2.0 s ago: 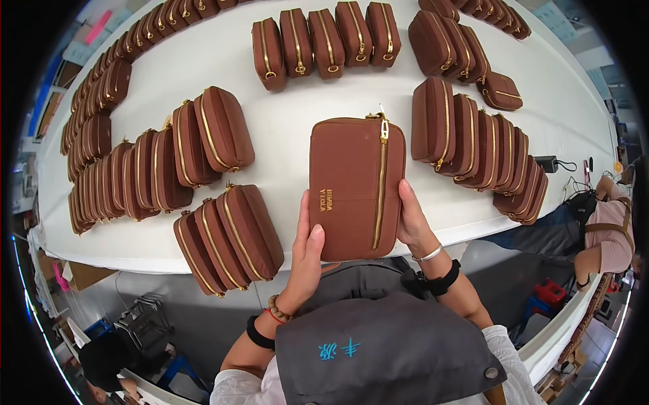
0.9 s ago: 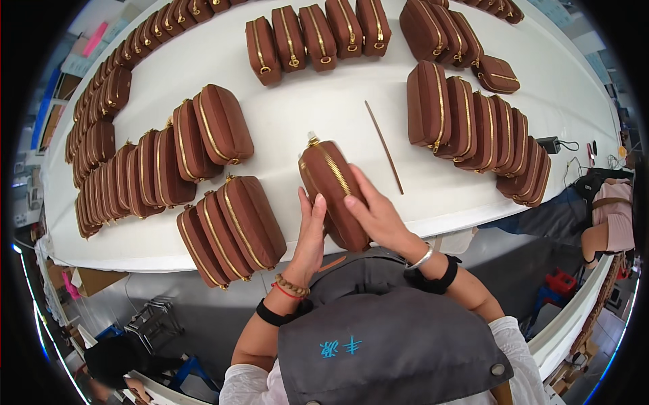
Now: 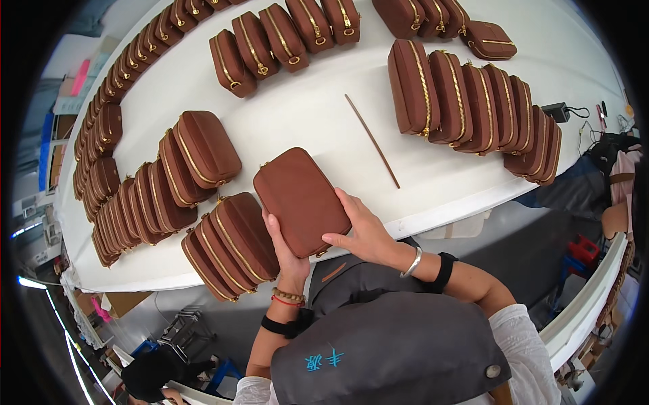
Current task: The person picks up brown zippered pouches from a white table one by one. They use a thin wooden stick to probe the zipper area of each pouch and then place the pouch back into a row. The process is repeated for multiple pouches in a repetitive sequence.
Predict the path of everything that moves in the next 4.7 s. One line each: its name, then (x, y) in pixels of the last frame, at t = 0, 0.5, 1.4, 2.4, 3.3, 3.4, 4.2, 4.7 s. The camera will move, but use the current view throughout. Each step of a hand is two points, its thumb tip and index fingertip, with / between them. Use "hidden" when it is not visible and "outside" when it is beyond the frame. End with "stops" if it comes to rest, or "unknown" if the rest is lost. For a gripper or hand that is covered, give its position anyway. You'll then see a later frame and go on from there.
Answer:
brown zippered pouch: (301, 201) (301, 205) (323, 158) (379, 95) stops
brown zippered pouch: (246, 236) (246, 236) (246, 236) (247, 233) (381, 212) (376, 216) (340, 224) (326, 227)
thin wooden stick: (373, 141) (373, 141) (399, 161) (359, 199) (329, 124) (322, 124) (356, 126) (333, 147)
left hand: (267, 218)/(284, 202) (266, 224)/(290, 205) (315, 162)/(282, 147) (265, 247)/(226, 230) (333, 274)/(280, 218) (327, 268)/(283, 212) (330, 283)/(290, 223) (303, 252)/(280, 221)
right hand: (327, 239)/(338, 191) (326, 268)/(315, 225) (418, 193)/(416, 183) (366, 213)/(382, 220) (346, 170)/(325, 183) (348, 176)/(325, 189) (359, 154)/(334, 167) (338, 175)/(324, 188)

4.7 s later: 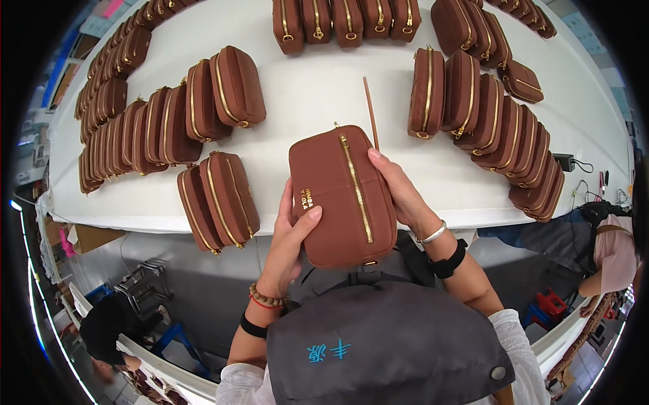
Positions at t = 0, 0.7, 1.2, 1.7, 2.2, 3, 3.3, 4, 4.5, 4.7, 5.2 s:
brown zippered pouch: (342, 196) (327, 198) (332, 204) (341, 204) (335, 195) (325, 198) (338, 197) (337, 198) (349, 169) (350, 168) (358, 152)
thin wooden stick: (372, 122) (346, 143) (346, 143) (344, 164) stops
left hand: (321, 210)/(296, 177) (300, 200)/(275, 159) (330, 221)/(313, 175) (346, 219)/(328, 173) (315, 215)/(298, 170) (329, 234)/(329, 220) (336, 232)/(333, 215) (335, 225)/(327, 217) (288, 154)/(285, 151) (339, 194)/(314, 166) (343, 210)/(312, 146)
right hand: (375, 146)/(350, 158) (360, 164)/(349, 166) (338, 168)/(356, 171) (345, 176)/(359, 186) (390, 182)/(398, 189) (353, 205)/(360, 190) (345, 233)/(345, 214) (334, 244)/(346, 229) (383, 146)/(361, 158) (383, 156)/(361, 160) (407, 155)/(379, 143)

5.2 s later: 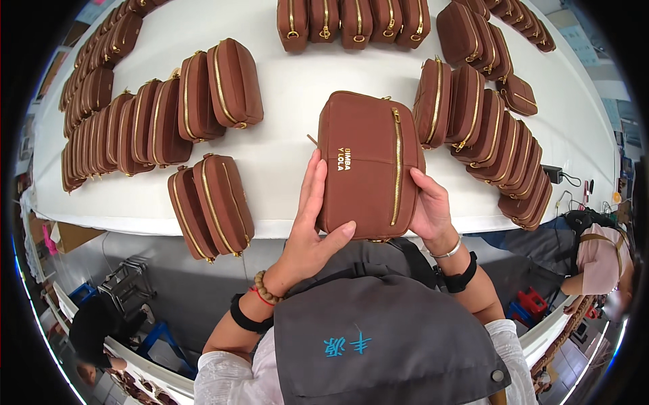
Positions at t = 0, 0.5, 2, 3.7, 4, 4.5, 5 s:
brown zippered pouch: (369, 165) (376, 166) (348, 202) (336, 205) (342, 201) (361, 203) (354, 200)
left hand: (353, 225)/(322, 157) (336, 227)/(309, 163) (335, 205)/(317, 154) (341, 208)/(337, 191) (346, 201)/(341, 186) (317, 209)/(313, 174) (332, 187)/(330, 170)
right hand: (414, 170)/(386, 155) (422, 190)/(392, 161) (383, 260)/(353, 226) (372, 229)/(382, 237) (359, 220)/(370, 234) (315, 203)/(328, 218) (365, 234)/(371, 186)

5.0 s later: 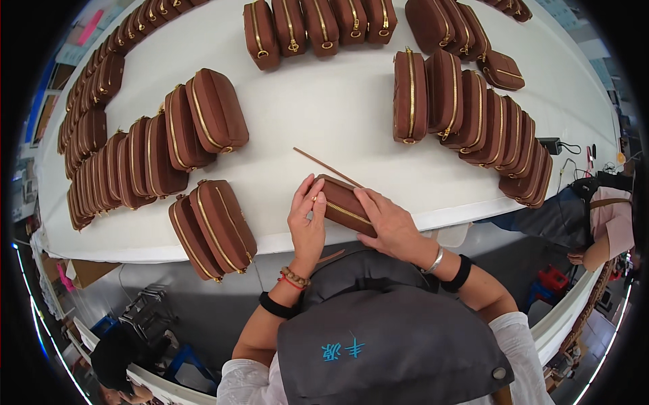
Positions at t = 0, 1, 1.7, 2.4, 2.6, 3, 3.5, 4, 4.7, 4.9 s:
brown zippered pouch: (410, 96) (410, 96) (404, 100) (416, 133) (425, 163) (409, 171) (406, 170) (408, 167) (411, 128) (411, 128)
brown zippered pouch: (346, 206) (310, 190) (355, 128) (378, 127) (376, 129) (378, 129) (380, 129) (380, 127) (367, 128) (367, 128)
thin wooden stick: (333, 170) (346, 167) (387, 109) (418, 139) (427, 147) (442, 164) (431, 141) (430, 127) (353, 149) (322, 159)
left hand: (321, 196)/(319, 180) (248, 165)/(258, 153) (359, 119)/(331, 106) (389, 125)/(356, 106) (386, 128)/(354, 110) (382, 141)/(348, 121) (403, 179)/(358, 134) (401, 175)/(359, 132) (279, 204)/(257, 181) (238, 233)/(197, 216)
right hand: (362, 237)/(360, 190) (366, 186)/(367, 179) (401, 136)/(430, 113) (421, 166)/(441, 142) (439, 194)/(451, 166) (429, 193)/(435, 177) (411, 168)/(426, 156) (410, 152)/(426, 139) (416, 149)/(417, 148) (351, 193)/(358, 191)

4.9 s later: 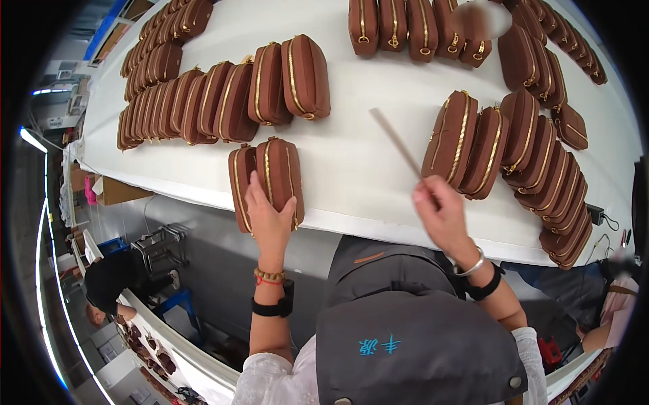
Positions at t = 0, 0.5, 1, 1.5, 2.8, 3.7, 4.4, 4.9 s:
brown zippered pouch: (280, 182) (344, 194) (374, 216) (362, 221) (352, 209) (351, 207) (350, 198) (347, 189)
thin wooden stick: (404, 153) (376, 163) (414, 111) (375, 133) (378, 170) (432, 264) (408, 143) (408, 157)
left hand: (292, 198)/(258, 169) (322, 218)/(296, 179) (352, 253)/(323, 188) (364, 252)/(320, 189) (333, 210)/(318, 188) (313, 221)/(294, 163) (315, 205)/(309, 187) (327, 221)/(300, 181)
right hand: (417, 194)/(422, 195) (372, 226)/(392, 177) (404, 151)/(406, 141) (383, 183)/(383, 165) (388, 201)/(383, 187) (398, 205)/(379, 217) (383, 195)/(408, 154) (402, 160)/(400, 155)

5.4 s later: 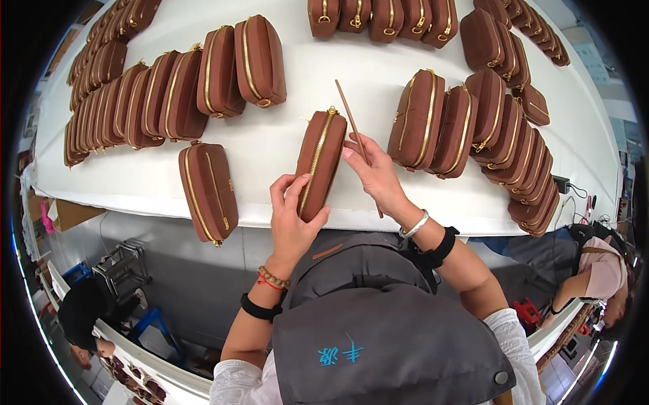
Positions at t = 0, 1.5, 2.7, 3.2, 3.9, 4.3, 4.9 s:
brown zippered pouch: (319, 165) (372, 172) (339, 163) (342, 163) (346, 184) (348, 188) (352, 115)
thin wooden stick: (360, 146) (334, 93) hidden hidden hidden hidden (377, 102)
left hand: (324, 207)/(300, 168) (372, 249)/(322, 160) (294, 143)/(297, 123) (333, 209)/(310, 132) (365, 235)/(349, 150) (362, 253)/(342, 161) (341, 106)/(344, 106)
right hand: (344, 149)/(349, 136) (400, 128)/(361, 130) (365, 147)/(335, 156) (375, 139)/(353, 163) (365, 215)/(342, 179) (370, 166)/(344, 165) (360, 144)/(389, 111)

